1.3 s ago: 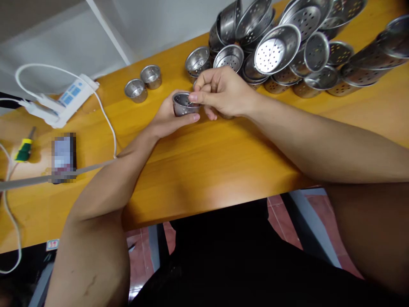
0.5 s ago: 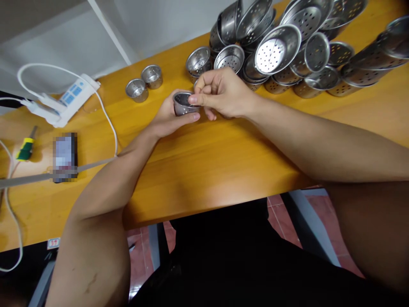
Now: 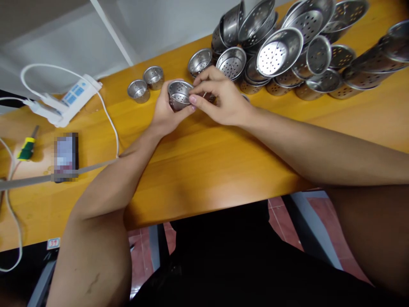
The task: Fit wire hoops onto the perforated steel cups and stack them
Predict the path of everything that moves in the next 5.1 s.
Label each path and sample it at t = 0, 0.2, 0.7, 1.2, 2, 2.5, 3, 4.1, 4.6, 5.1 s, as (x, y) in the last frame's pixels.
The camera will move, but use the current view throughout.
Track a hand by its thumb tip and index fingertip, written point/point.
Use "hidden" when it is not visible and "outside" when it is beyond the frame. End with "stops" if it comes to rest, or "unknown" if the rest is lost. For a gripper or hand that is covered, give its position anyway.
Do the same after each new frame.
small perforated steel cup: (245, 99) (245, 99) (245, 99) (245, 99) (245, 99) (230, 106) (220, 114) (211, 114) (211, 114) (193, 118)
left hand: (194, 111)/(181, 84) (194, 111)/(182, 83) (200, 111)/(184, 81) (198, 110)/(183, 76) (200, 115)/(183, 78) (187, 105)/(170, 85) (174, 87)/(160, 72) unknown
right hand: (183, 106)/(186, 101) (182, 110)/(184, 99) (183, 108)/(192, 106) (181, 100)/(184, 100) (176, 112)/(176, 104) (205, 110)/(225, 99) (218, 120)/(212, 122) (205, 127)/(204, 130) (204, 127)/(203, 129) (189, 139)/(180, 134)

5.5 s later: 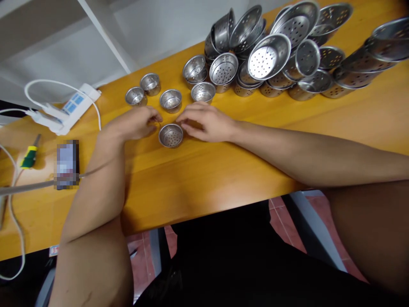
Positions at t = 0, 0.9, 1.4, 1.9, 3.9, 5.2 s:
small perforated steel cup: (171, 136) (171, 136) (171, 140) (182, 114) stops
thin wire hoop: hidden (158, 140) (158, 142) hidden (195, 139) (189, 87)
left hand: (153, 127)/(160, 123) (159, 127)/(154, 133) (158, 129)/(154, 135) (167, 138)/(172, 140) (179, 108)/(166, 118) (190, 135)/(182, 101)
right hand: (181, 126)/(175, 127) (182, 123)/(180, 126) (174, 159)/(175, 156) (190, 114)/(181, 109) (201, 141)/(206, 140) (185, 98)/(194, 101)

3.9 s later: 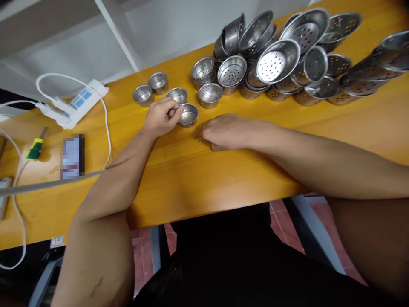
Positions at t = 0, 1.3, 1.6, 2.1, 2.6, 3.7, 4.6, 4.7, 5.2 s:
small perforated steel cup: (188, 115) (188, 114) (187, 116) (187, 108) (189, 107) (188, 110) (191, 115) stops
thin wire hoop: (199, 138) (198, 87) (198, 89) (197, 81) (197, 89) (193, 105) (192, 111) stops
left hand: (185, 107)/(172, 116) (195, 134)/(188, 100) (193, 136)/(185, 106) (196, 131)/(187, 96) (196, 129)/(188, 95) (197, 123)/(194, 106) (201, 133)/(196, 111) stops
right hand: (205, 141)/(210, 140) (193, 98)/(202, 101) (192, 98)/(201, 96) (203, 88)/(196, 83) (197, 100)/(195, 97) (192, 114)/(198, 111) (192, 122)/(202, 114) stops

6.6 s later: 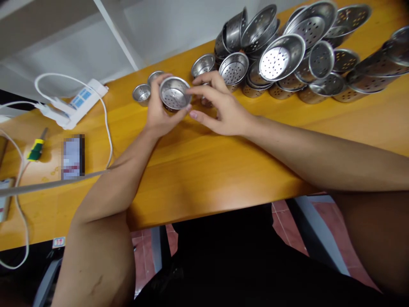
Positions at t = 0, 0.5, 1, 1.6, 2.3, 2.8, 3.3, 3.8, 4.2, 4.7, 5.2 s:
small perforated steel cup: (175, 94) (117, 85) (128, 89) stops
small perforated steel cup: (206, 98) (206, 98) (206, 98) (209, 94) (187, 102) (187, 103) (190, 106) (183, 97) (170, 90) (192, 109) (196, 125)
left hand: (189, 108)/(168, 76) (145, 101)/(125, 87) (135, 92)/(120, 88) (138, 92)/(136, 79) (193, 133)/(186, 84) (190, 119)/(190, 89) (190, 120)/(193, 92) (189, 116)/(181, 83) (180, 105)/(164, 74) (193, 131)/(194, 96) (193, 139)/(194, 116)
right hand: (187, 123)/(180, 97) (189, 131)/(183, 128) (189, 132)/(186, 134) (198, 104)/(204, 92) (190, 122)/(188, 121) (185, 117)/(189, 116) (180, 113)/(202, 119) (190, 103)/(201, 112) (194, 140)/(203, 137) (207, 117)/(212, 116) (203, 111)/(207, 110)

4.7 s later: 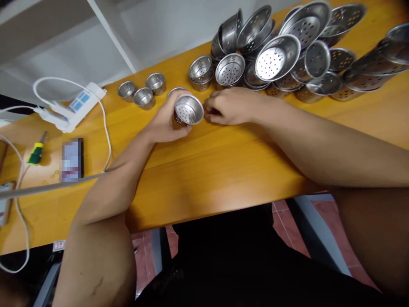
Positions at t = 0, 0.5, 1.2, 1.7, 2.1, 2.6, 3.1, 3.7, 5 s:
small perforated steel cup: (177, 92) (177, 92) (177, 97) (183, 101) (184, 103) (185, 108) (186, 109) (187, 111) (188, 106)
small perforated steel cup: (189, 111) (193, 126) (197, 129) stops
left hand: (191, 132)/(192, 98) (192, 140)/(193, 117) (182, 112)/(175, 104) (188, 117)/(180, 86) (190, 126)/(182, 81) (194, 129)/(188, 85) (195, 124)/(191, 89) (194, 130)/(193, 90) (192, 130)/(187, 87)
right hand: (206, 118)/(210, 116) (201, 112)/(205, 111) (195, 110)/(199, 110) (186, 118)/(184, 117) (187, 113)/(184, 106) (188, 114)/(178, 113) (192, 119)/(190, 123) (194, 123)/(194, 124) (199, 79)/(210, 98)

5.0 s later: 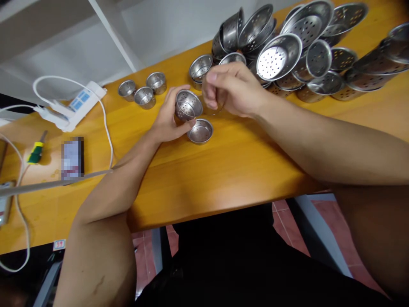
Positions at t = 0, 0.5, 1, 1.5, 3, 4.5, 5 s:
small perforated steel cup: (189, 106) (193, 115) (201, 128) (191, 111) (189, 107) stops
small perforated steel cup: (200, 131) (200, 131) (200, 131) (193, 122) (189, 116) stops
left hand: (192, 130)/(187, 86) (192, 139)/(197, 99) (200, 151)/(209, 111) (192, 135)/(193, 98) (193, 129)/(192, 94) unknown
right hand: (200, 78)/(211, 97) (194, 105)/(208, 107) (205, 108)/(205, 109) (196, 109)/(201, 107) (184, 123)/(184, 97) stops

